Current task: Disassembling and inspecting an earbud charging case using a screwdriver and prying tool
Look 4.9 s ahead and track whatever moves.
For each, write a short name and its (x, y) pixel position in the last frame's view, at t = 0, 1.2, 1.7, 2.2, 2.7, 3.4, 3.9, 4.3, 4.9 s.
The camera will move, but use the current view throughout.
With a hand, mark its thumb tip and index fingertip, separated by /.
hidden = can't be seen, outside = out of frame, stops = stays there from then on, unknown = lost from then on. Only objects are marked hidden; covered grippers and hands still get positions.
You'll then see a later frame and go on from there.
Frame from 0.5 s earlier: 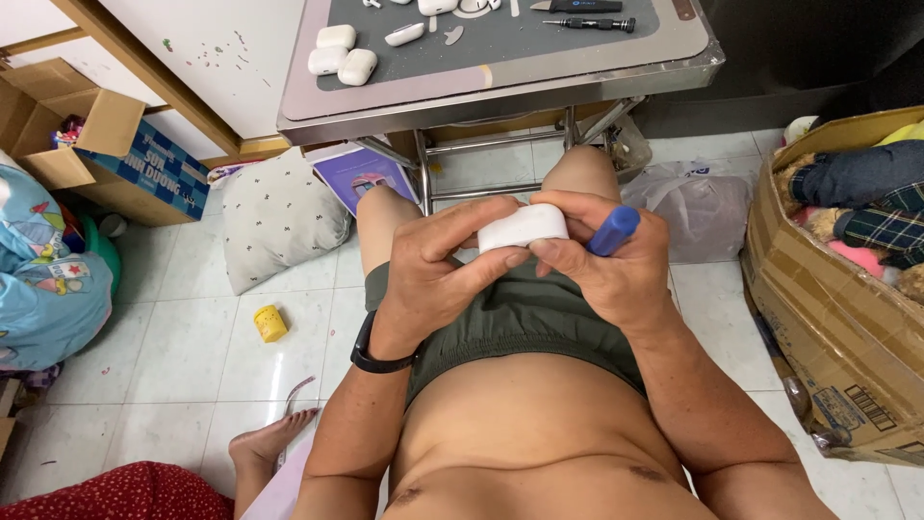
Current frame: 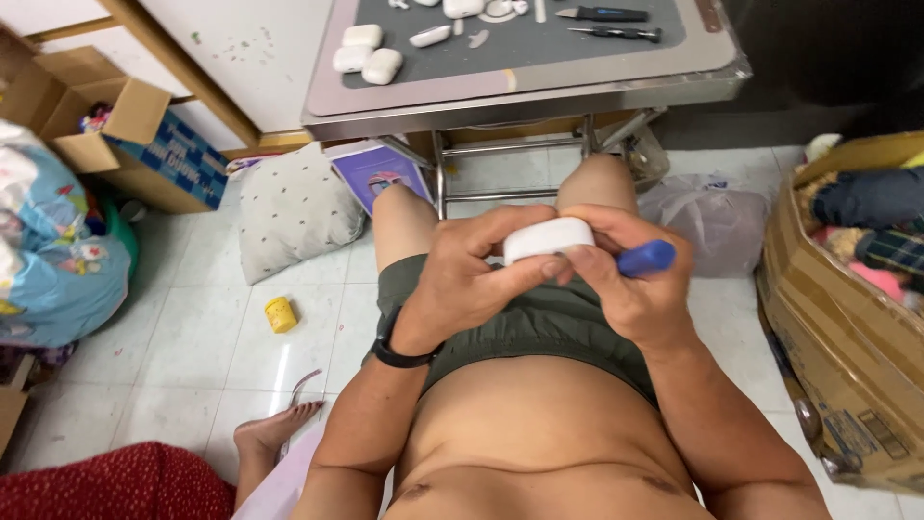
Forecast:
white earbud charging case: (549, 240) (564, 246) (554, 231) (562, 221) (549, 222) (546, 207) stops
blue-handled screwdriver: (632, 264) (628, 257) (636, 242) (643, 228) (617, 227) (702, 269) (681, 269) (681, 258) (676, 215)
left hand: (567, 269)/(561, 210) (526, 253)/(537, 209) (531, 235)/(526, 197) (541, 229)/(533, 199) (530, 214)/(534, 189) (520, 219)/(532, 187) (528, 226)/(530, 190) (535, 230)/(532, 190) (528, 227)/(528, 190)
right hand: (574, 250)/(568, 219) (555, 266)/(574, 217) (579, 244)/(577, 229) (588, 228)/(580, 221) (566, 219)/(569, 236) (668, 241)/(644, 223) (643, 261)/(618, 237) (649, 244)/(622, 232) (676, 181)/(622, 202)

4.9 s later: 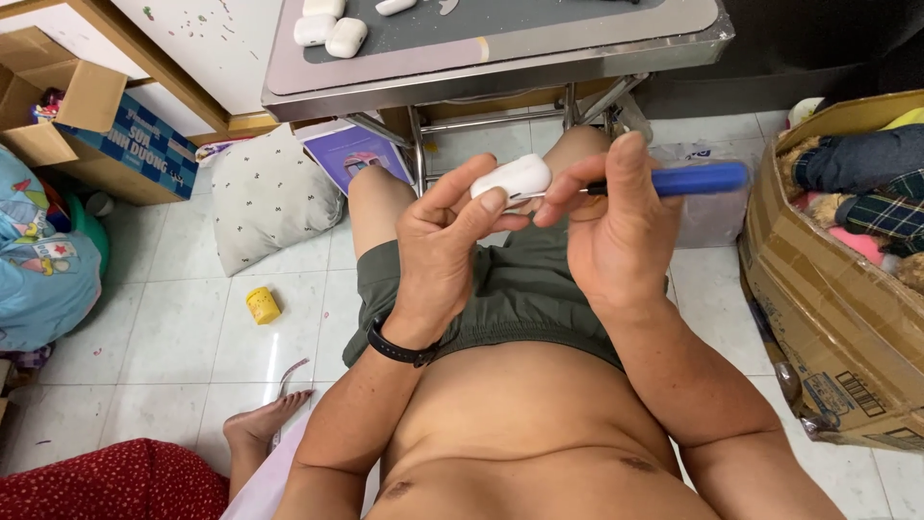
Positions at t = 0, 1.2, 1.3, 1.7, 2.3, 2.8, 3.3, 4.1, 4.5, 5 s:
white earbud charging case: (511, 181) (525, 201) (526, 198) (536, 200) (541, 210) (547, 202) (507, 210) (465, 216) (471, 223) (490, 239)
blue-handled screwdriver: (647, 183) (599, 188) (601, 187) (610, 197) (623, 209) (632, 205) (575, 232) (613, 281) (577, 297) (592, 251)
left hand: (495, 205)/(494, 165) (521, 230)/(510, 179) (517, 229)/(506, 177) (509, 224)/(503, 182) (526, 235)/(516, 191) (530, 219)/(534, 196) (507, 174)/(509, 205) (441, 183)/(467, 206) (451, 184)/(461, 224) (493, 200)/(481, 237)
right hand: (645, 147)/(591, 173) (554, 187)/(547, 212) (558, 185)/(545, 201) (554, 190)/(545, 198) (561, 206)/(554, 203) (579, 199)/(565, 205) (520, 231)/(528, 244) (548, 260)/(540, 246) (502, 263)/(503, 269) (500, 221)/(518, 283)

